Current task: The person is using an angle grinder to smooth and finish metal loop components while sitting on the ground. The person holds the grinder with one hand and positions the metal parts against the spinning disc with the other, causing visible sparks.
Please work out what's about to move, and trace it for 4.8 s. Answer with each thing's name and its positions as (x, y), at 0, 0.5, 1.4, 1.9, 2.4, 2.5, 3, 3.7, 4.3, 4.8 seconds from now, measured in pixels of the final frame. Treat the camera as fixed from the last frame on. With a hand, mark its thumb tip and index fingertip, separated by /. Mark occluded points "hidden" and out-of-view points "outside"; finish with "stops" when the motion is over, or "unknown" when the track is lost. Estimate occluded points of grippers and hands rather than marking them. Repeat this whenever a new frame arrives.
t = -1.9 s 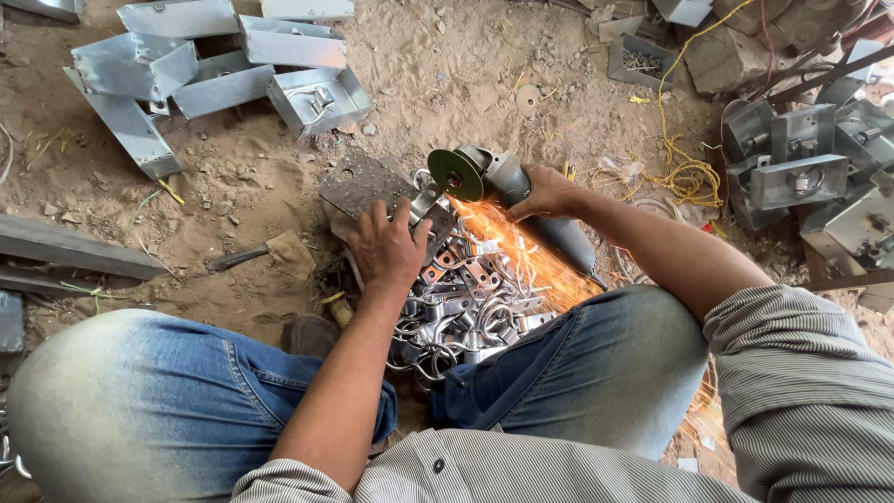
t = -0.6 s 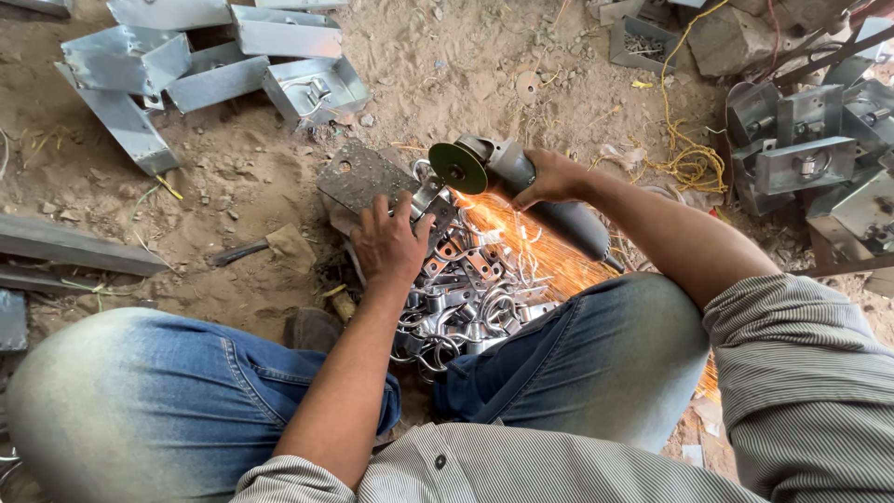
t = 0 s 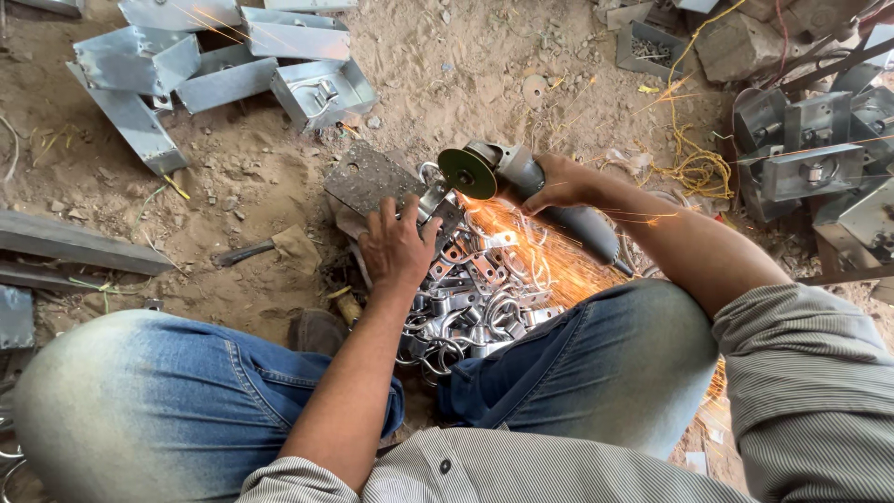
angle grinder with green disc: (534, 194) (523, 187) (525, 188) (523, 181) (524, 183) (524, 184) (528, 186) (534, 190) (537, 193) (519, 182)
right hand: (527, 211)/(530, 176) (515, 205)/(525, 161) (514, 205)/(521, 163) (511, 196)/(519, 152) (514, 198)/(517, 165) (514, 199)/(519, 165) (518, 202)/(523, 165) (524, 208)/(528, 172) (528, 210)/(531, 171) (510, 197)/(514, 164)

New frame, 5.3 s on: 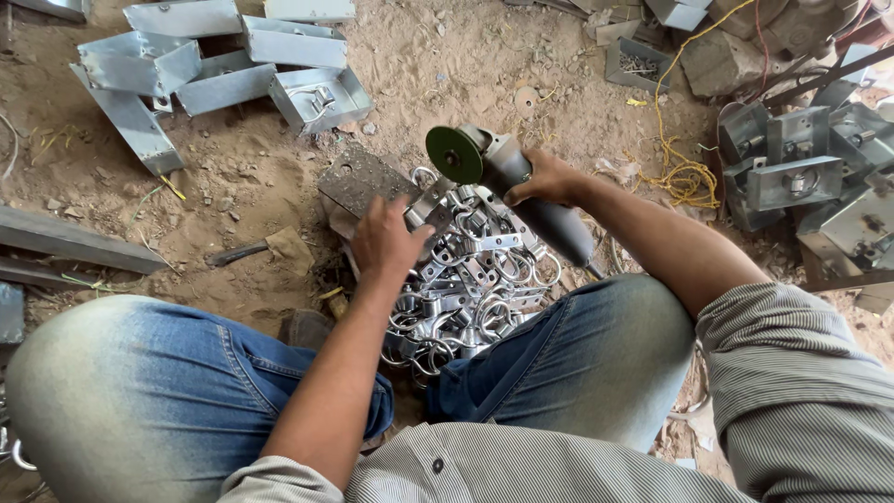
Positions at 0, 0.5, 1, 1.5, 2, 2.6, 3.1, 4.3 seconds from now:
left hand: (429, 231)/(405, 202) (416, 223)/(398, 218) (417, 223)/(398, 221) (418, 223)/(401, 219) (400, 218)/(397, 211) (419, 240)/(391, 211) (418, 233)/(391, 207) (424, 232)/(397, 205)
right hand: (512, 203)/(516, 170) (508, 206)/(512, 171) (504, 211)/(507, 175) (504, 210)/(505, 175) (504, 213)/(511, 179) (511, 217)/(517, 181) (507, 224)/(510, 188) (509, 219)/(509, 182)

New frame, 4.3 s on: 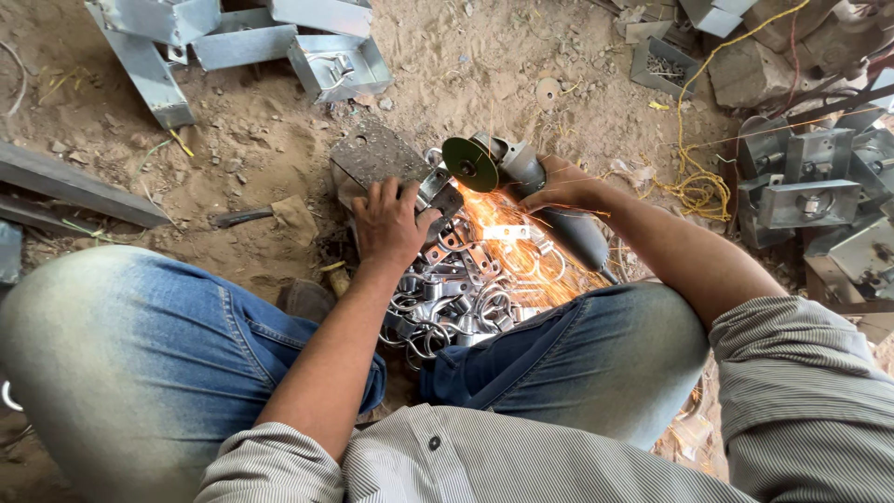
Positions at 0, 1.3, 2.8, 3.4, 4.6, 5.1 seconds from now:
angle grinder with green disc: (532, 191) (523, 180) (521, 175) (525, 177) (537, 186) (540, 190)
right hand: (524, 209)/(527, 171) (512, 198)/(519, 162) (511, 192)/(520, 154) (516, 195)/(520, 157) (526, 206)/(539, 162) (529, 209)/(540, 171)

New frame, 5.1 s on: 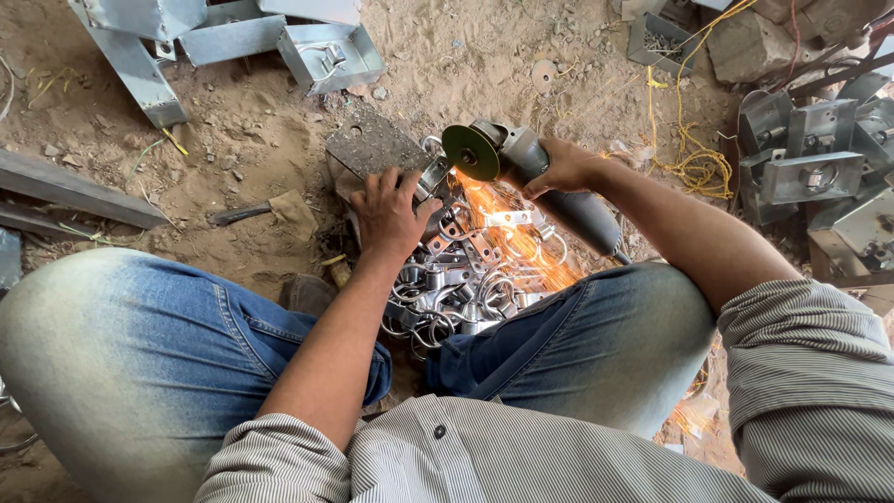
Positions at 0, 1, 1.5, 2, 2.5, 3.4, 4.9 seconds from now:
angle grinder with green disc: (539, 176) (525, 165) (538, 175) (525, 162) (541, 176) (550, 185) (577, 157)
right hand: (528, 195)/(538, 157) (516, 181)/(524, 143) (528, 191)/(536, 154) (516, 179)/(522, 140) (532, 194)/(536, 163) (541, 204)/(545, 168) (567, 178)/(586, 147)

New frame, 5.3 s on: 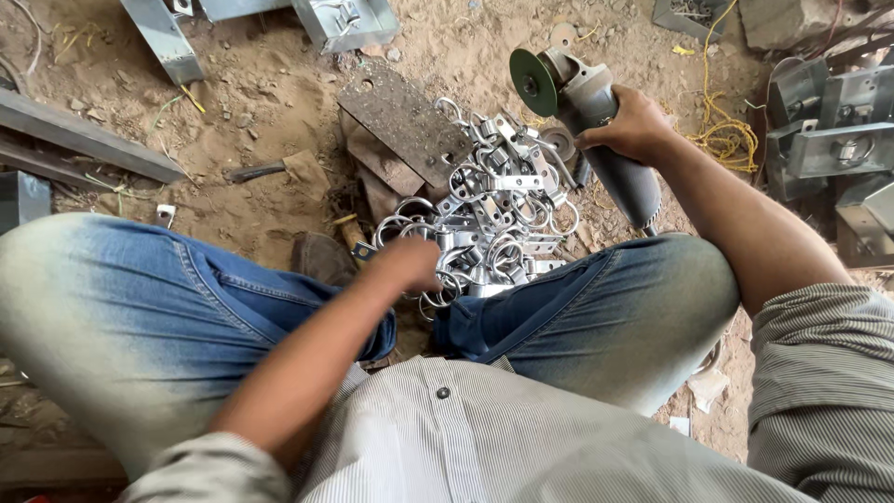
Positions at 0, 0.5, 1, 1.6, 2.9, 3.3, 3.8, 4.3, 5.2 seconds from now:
angle grinder with green disc: (598, 126) (599, 132) (601, 130) (592, 126) (538, 139) (540, 138) stops
steel ring with flat strap: (387, 263) (389, 260) (401, 167) (409, 115) (425, 127) (426, 129) stops
left hand: (433, 285)/(426, 267) (416, 279)/(419, 274) (384, 108)/(393, 124) (396, 146)/(392, 153) (405, 166)/(406, 130) (407, 165)/(410, 128) stops
right hand: (581, 145)/(607, 107) (581, 152)/(610, 105) (586, 150)/(617, 108) (573, 147)/(595, 115) (528, 157)/(533, 120) (531, 157)/(536, 116) (529, 153)/(535, 120) (532, 154)/(537, 113) (530, 153)/(529, 114)

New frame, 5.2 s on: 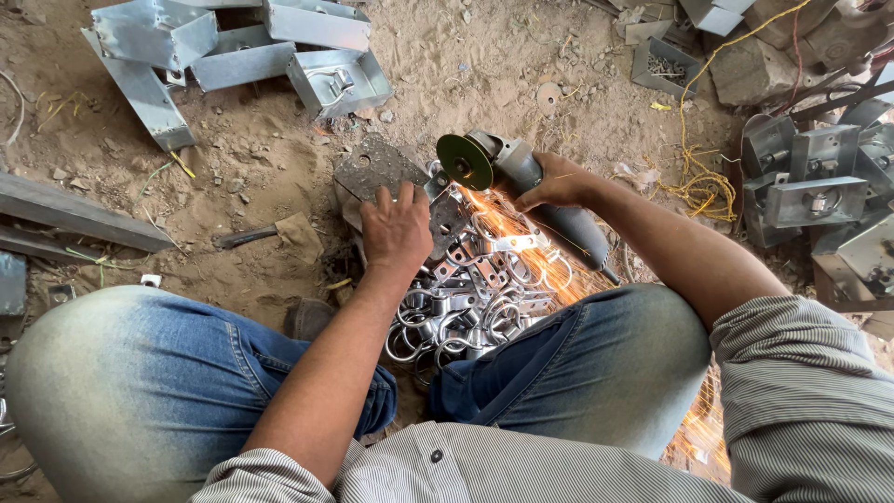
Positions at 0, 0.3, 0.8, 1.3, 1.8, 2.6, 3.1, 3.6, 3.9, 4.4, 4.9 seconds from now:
right hand: (521, 211)/(518, 175) (516, 203)/(520, 168) (519, 208)/(523, 173) (507, 198)/(511, 164) (504, 198)/(520, 149) (514, 199)/(521, 160) (519, 207)/(520, 174) (525, 213)/(532, 177) (525, 216)/(535, 175) (508, 197)/(510, 166) (511, 199)/(518, 163)

